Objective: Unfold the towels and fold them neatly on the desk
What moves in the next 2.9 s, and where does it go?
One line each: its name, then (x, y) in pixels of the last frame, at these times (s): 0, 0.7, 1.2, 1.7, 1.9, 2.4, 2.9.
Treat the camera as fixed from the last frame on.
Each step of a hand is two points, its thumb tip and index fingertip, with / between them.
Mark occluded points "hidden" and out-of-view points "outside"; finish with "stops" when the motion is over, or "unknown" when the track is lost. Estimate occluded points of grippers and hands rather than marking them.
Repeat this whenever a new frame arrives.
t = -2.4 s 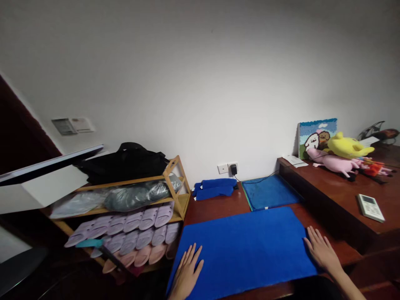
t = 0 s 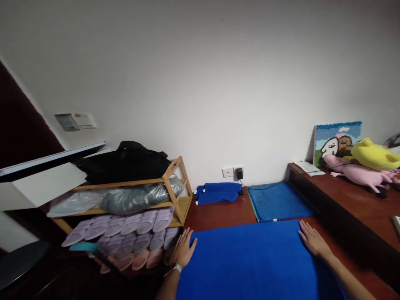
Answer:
left hand: (194, 238)/(193, 230) (195, 238)/(193, 229) (194, 238)/(193, 229) (194, 238)/(194, 229) (194, 239)/(194, 230) (195, 238)/(194, 229) (196, 249)/(198, 237)
right hand: (299, 231)/(299, 222) (216, 255)/(220, 237) (285, 233)/(289, 223) (254, 241)/(258, 226) (224, 256)/(228, 236) (297, 250)/(303, 237) (273, 261)/(275, 242)

